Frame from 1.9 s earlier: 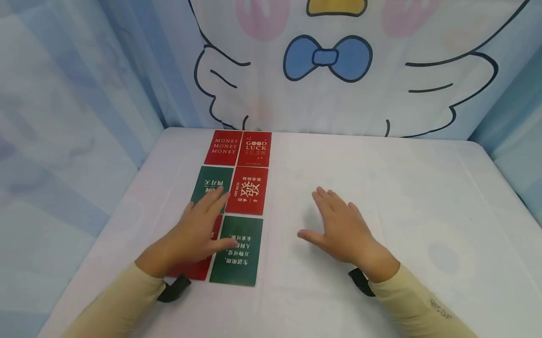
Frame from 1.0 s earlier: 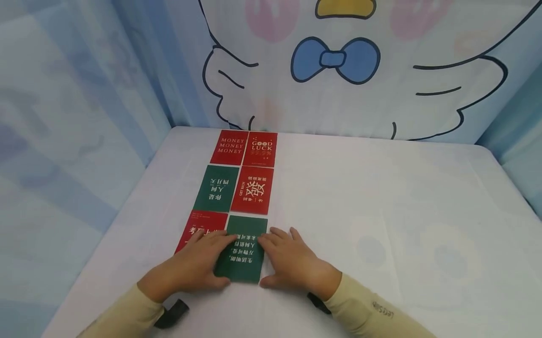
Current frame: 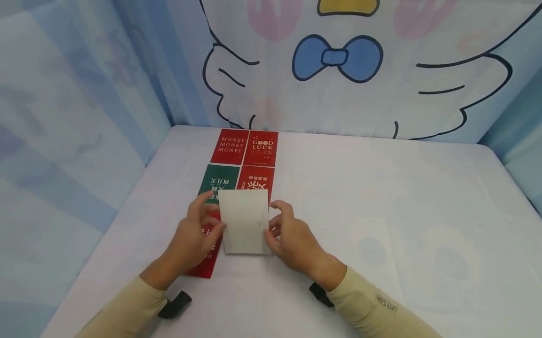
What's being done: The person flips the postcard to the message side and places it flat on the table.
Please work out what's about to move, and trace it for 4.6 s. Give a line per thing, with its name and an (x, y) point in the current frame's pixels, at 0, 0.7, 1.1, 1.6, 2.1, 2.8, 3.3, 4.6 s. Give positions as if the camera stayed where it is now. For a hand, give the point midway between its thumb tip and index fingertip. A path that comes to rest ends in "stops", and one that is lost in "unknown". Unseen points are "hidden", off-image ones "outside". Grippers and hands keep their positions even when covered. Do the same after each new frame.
green postcard with three lines of Chinese text: (246, 222) (245, 232) (243, 238) (242, 244) stops
left hand: (224, 211) (233, 223) (234, 229) (234, 235) (234, 239) (240, 211) (246, 198) (243, 182)
right hand: (268, 219) (261, 228) (259, 235) (258, 240) (258, 241) (264, 220) (263, 202) (271, 187)

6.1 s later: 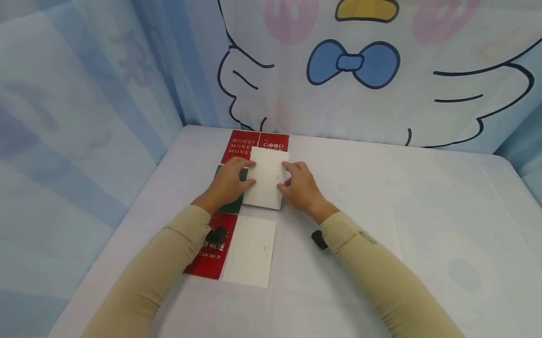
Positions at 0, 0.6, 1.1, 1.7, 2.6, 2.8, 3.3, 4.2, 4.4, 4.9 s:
red postcard with large Chinese character: (266, 177) (266, 185) (264, 191) stops
left hand: (258, 173) (258, 181) (256, 186) (256, 188) (258, 179) (257, 163) (267, 158) (268, 157) stops
right hand: (282, 173) (280, 183) (277, 189) (276, 190) (282, 180) (287, 169) (283, 161) (281, 166) stops

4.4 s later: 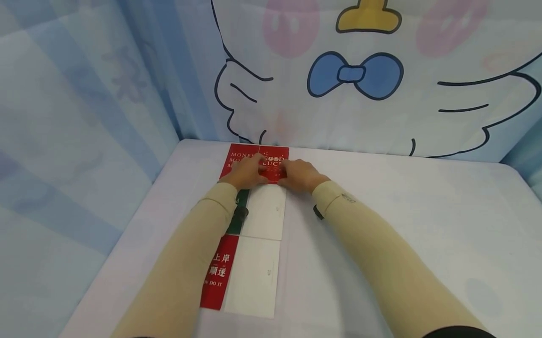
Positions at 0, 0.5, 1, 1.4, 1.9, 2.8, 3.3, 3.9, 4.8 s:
left hand: (268, 172) (271, 173) (270, 172) (267, 169) (265, 152) (266, 159) (265, 162) (266, 167) (266, 170)
right hand: (282, 179) (283, 180) (281, 179) (283, 173) (294, 154) (289, 153) (288, 158) (287, 164) (285, 167)

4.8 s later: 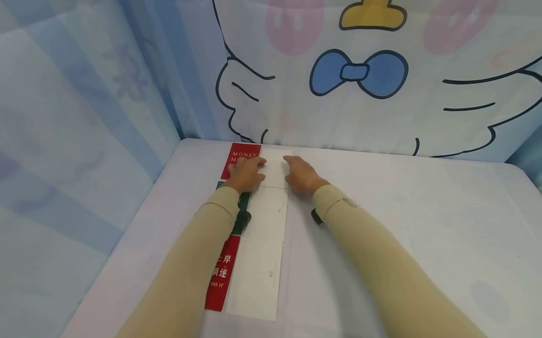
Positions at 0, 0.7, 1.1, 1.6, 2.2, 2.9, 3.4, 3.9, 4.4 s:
red YOU CAN DO IT postcard: (218, 271) (218, 271) (218, 271) (218, 271) (205, 270) (205, 266) (203, 258) (194, 259) (195, 248)
left hand: (268, 170) (268, 165) (236, 181) (205, 245) (196, 285) (192, 287) (188, 267) (185, 254) (171, 242)
right hand: (287, 166) (288, 165) (288, 186) (252, 243) (222, 279) (221, 280) (224, 271) (218, 257) (218, 238)

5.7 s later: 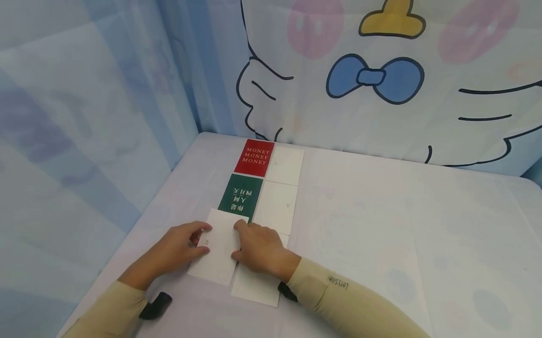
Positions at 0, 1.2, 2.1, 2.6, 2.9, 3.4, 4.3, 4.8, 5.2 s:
red YOU CAN DO IT postcard: (218, 246) (218, 252) (217, 256) stops
green postcard with short Chinese phrase: (240, 198) (240, 198) (240, 198) (240, 198) (240, 198) (240, 195) (237, 180) (239, 184) (238, 187)
left hand: (213, 240) (214, 245) (214, 246) (223, 210) (237, 200) (239, 201) (222, 173) (226, 175) (227, 180)
right hand: (236, 240) (235, 245) (234, 246) (255, 207) (249, 207) (249, 206) (257, 182) (256, 182) (254, 185)

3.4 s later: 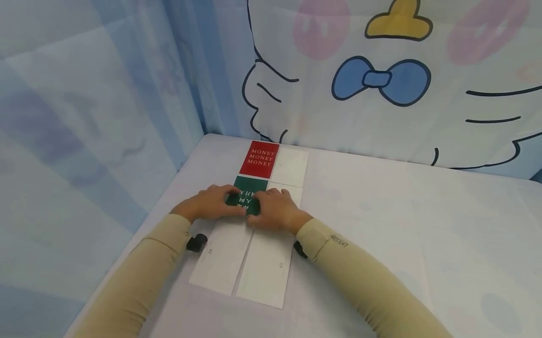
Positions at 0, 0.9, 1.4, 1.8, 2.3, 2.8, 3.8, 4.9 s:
green postcard with short Chinese phrase: (246, 196) (242, 181) (244, 185) (243, 188) (244, 193) (243, 199) (243, 203) (245, 204)
left hand: (244, 202) (228, 174) (231, 177) (232, 181) (234, 185) (234, 195) (234, 195) (254, 164)
right hand: (254, 207) (263, 183) (261, 184) (259, 186) (259, 192) (257, 199) (257, 200) (268, 172)

